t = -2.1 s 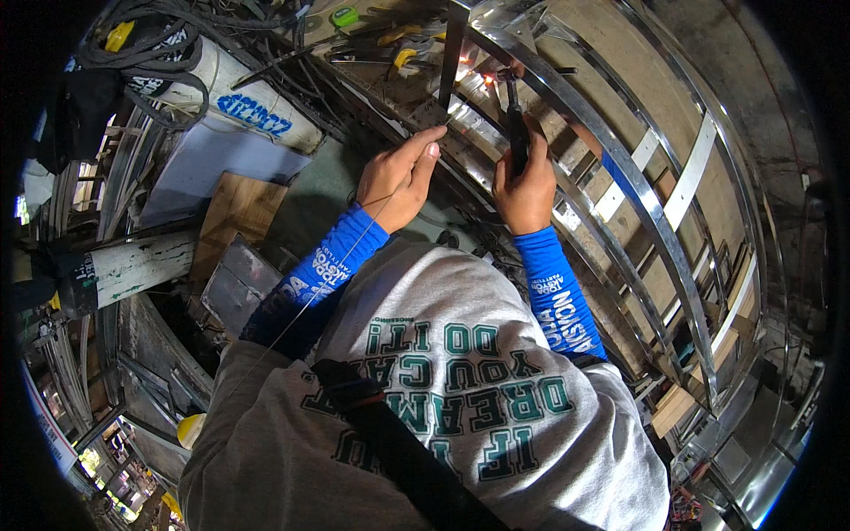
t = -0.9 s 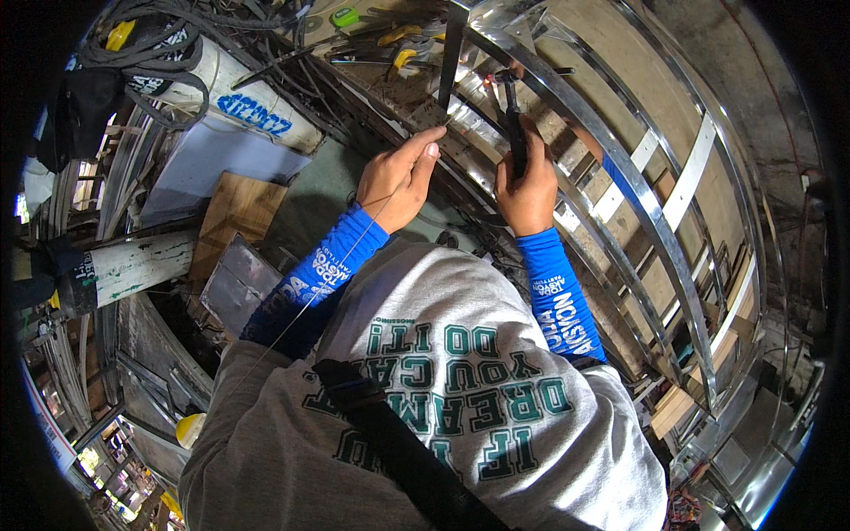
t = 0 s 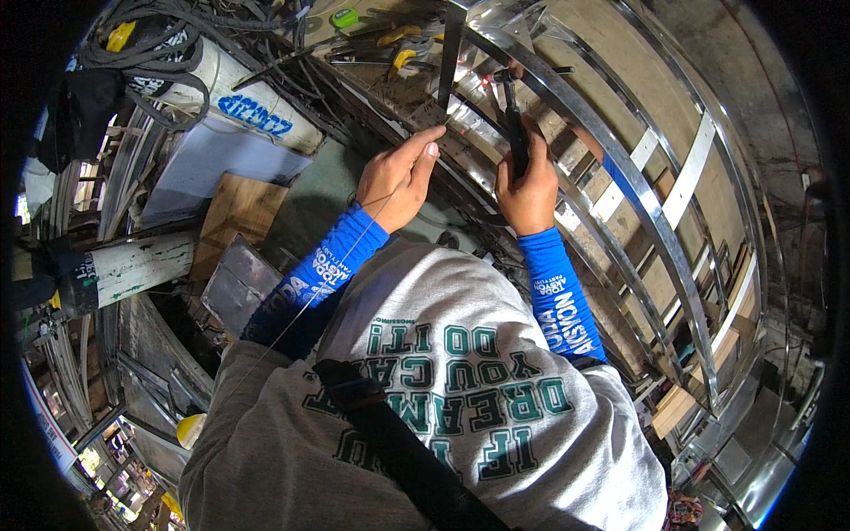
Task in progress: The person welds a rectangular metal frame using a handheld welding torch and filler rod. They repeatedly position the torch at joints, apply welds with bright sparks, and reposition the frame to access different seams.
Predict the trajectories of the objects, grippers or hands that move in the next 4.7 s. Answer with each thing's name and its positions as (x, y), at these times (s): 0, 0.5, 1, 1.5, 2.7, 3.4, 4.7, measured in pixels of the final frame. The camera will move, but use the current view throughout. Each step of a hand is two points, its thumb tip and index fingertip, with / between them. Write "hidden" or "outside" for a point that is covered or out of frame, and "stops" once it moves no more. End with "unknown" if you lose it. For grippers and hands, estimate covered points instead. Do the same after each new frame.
black TIG welding torch: (514, 123) (519, 124) (515, 125) (515, 128) (544, 109) (532, 112) (596, 108)
thin metal filler rod: (388, 200) (386, 198) (383, 196) (382, 198) (273, 284) (285, 254) (480, 258)
left hand: (433, 147)/(438, 130) (434, 147)/(440, 130) (434, 147)/(440, 129) (432, 145)/(440, 132) (254, 292)/(247, 287) (200, 277)/(196, 274) (354, 184)/(349, 174)
right hand: (509, 159)/(525, 120) (510, 155)/(534, 118) (510, 159)/(530, 118) (510, 161)/(526, 118) (515, 144)/(533, 123) (518, 136)/(531, 132) (591, 141)/(602, 114)

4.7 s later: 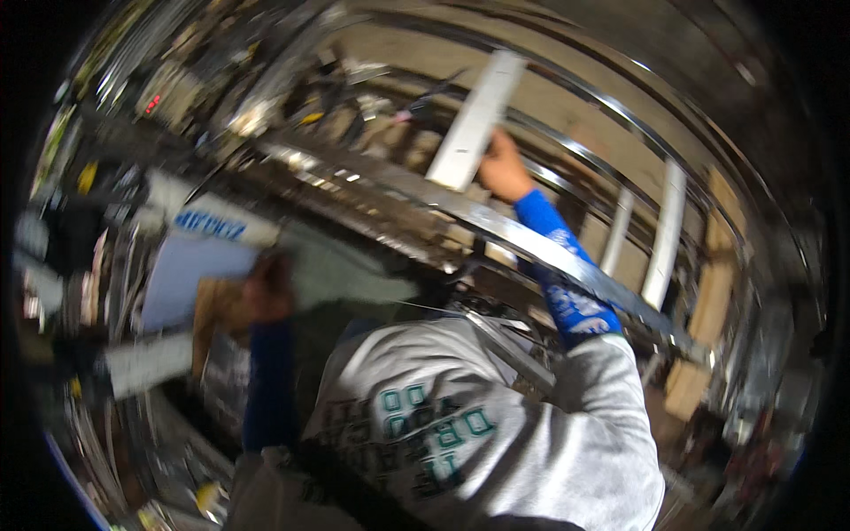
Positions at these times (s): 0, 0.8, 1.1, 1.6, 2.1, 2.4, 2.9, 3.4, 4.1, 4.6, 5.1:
black TIG welding torch: (441, 122) (395, 119) (362, 132) (363, 134) (348, 146) (347, 150) (348, 161) stops
thin metal filler rod: (405, 304) (438, 244) (419, 232) (394, 216) (373, 203) (370, 193) (367, 195) (373, 202) hidden hidden (367, 199)
left hand: (273, 275)/(269, 267) (394, 217)/(397, 217) (390, 216)/(393, 204) (386, 215)/(385, 211) (388, 212)/(383, 203) (379, 204)/(377, 195) (380, 211)/(380, 193) (377, 203)/(382, 203) (385, 195)/(389, 187) (383, 205)/(378, 202) (382, 203)/(381, 196)
right hand: (448, 156)/(453, 124) (413, 141)/(405, 105) (386, 148)/(366, 115) (387, 152)/(362, 120) (377, 162)/(350, 135) (377, 163)/(348, 137) (376, 172)/(348, 150) (374, 171)/(345, 148) (383, 172)/(349, 145) (380, 168)/(351, 146) (375, 173)/(348, 151)

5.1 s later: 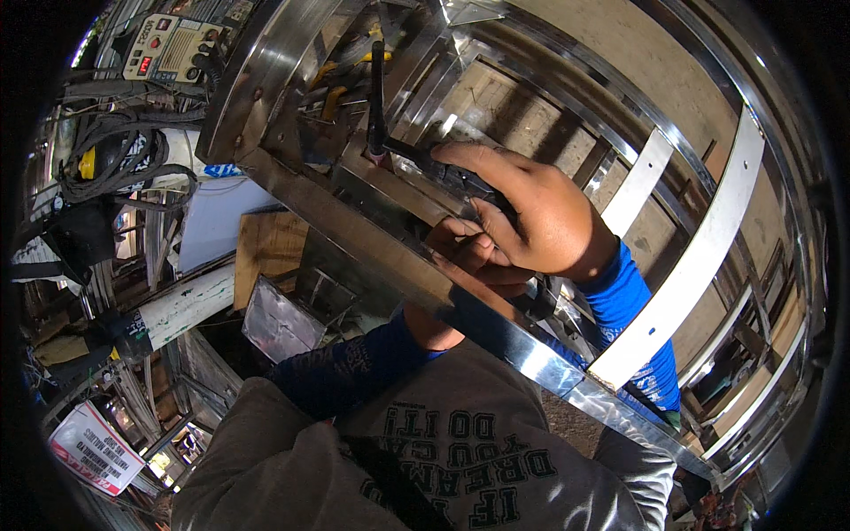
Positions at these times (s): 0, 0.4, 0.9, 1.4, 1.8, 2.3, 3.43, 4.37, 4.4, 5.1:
black TIG welding torch: (445, 173) (440, 171) (442, 171) (441, 186) (474, 164) (450, 168) (442, 175) (496, 194) (496, 193) (437, 177)
left hand: (490, 256)/(488, 235) (482, 240)/(482, 232) (480, 252)/(481, 221) (484, 254)/(480, 223) (499, 236)/(487, 223) (487, 247)/(482, 228) (478, 246)/(485, 231) (487, 237)/(487, 224) (488, 238)/(486, 226) (457, 231)/(473, 221)

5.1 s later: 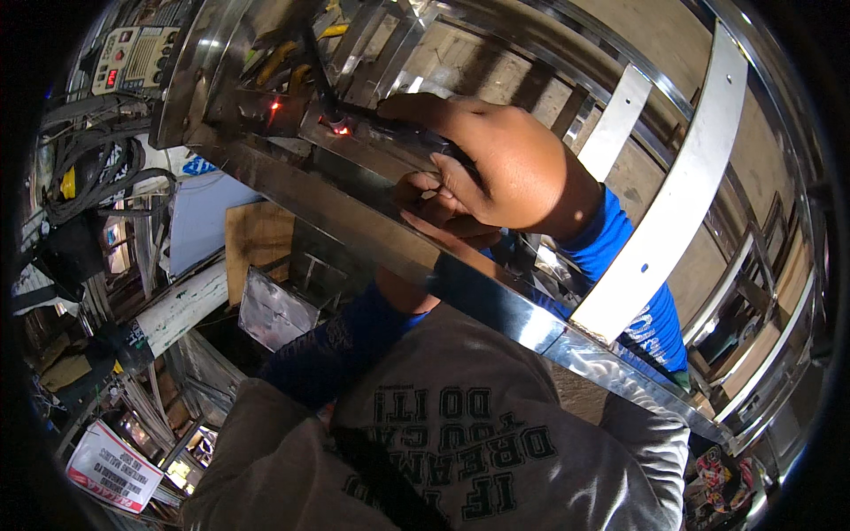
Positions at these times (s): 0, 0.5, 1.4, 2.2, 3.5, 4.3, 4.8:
thin metal filler rod: (432, 190) (426, 175) (432, 188) (431, 191) (424, 173) (433, 189) (432, 186)
left hand: (426, 189)/(444, 178) (443, 195)/(448, 179) (446, 200)/(447, 181) (440, 194)/(449, 170) (445, 187)/(445, 178) (436, 191)/(441, 178) (442, 201)/(443, 184)

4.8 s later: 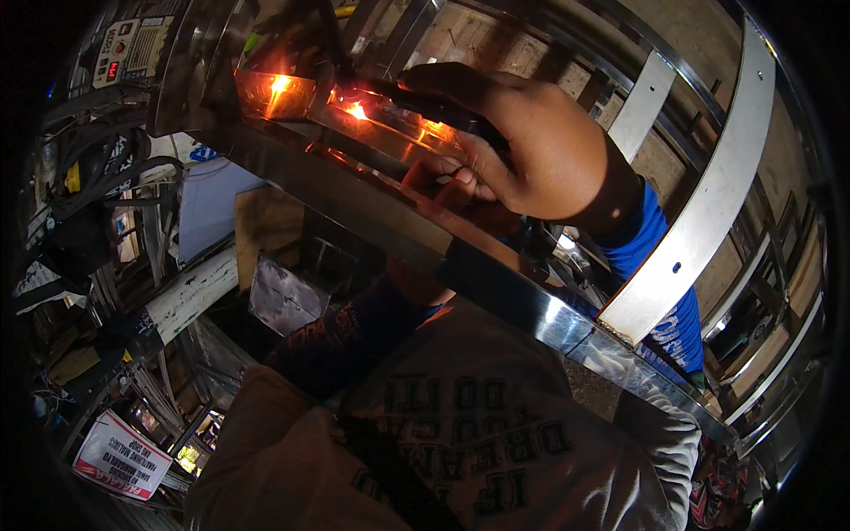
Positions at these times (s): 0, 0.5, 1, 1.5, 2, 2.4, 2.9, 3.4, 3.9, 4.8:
black TIG welding torch: (422, 105) (423, 114) (435, 73) (575, 128) (568, 125) (518, 160) (544, 141) (549, 38) outside (573, 17)
thin metal filler rod: (449, 170) (450, 171) (443, 200) (437, 223) (319, 191) (130, 147) (223, 185) (50, 285) hidden hidden
left hand: (460, 185)/(461, 168) (465, 176)/(465, 167) (480, 211)/(476, 193) (377, 204)/(387, 192) (231, 178)/(235, 166) (146, 160)/(147, 146) (210, 165)/(214, 150) (56, 284)/(38, 286) (108, 315)/(117, 321) (165, 200)/(178, 187)
right hand: (471, 128)/(421, 83) (474, 140)/(424, 99) (485, 116)/(466, 36) (580, 197)/(607, 148) (544, 190)/(579, 164) (491, 193)/(533, 171) (551, 160)/(551, 146) (554, 57)/(570, 42) (506, 2)/outside (558, 47)/(609, 30)

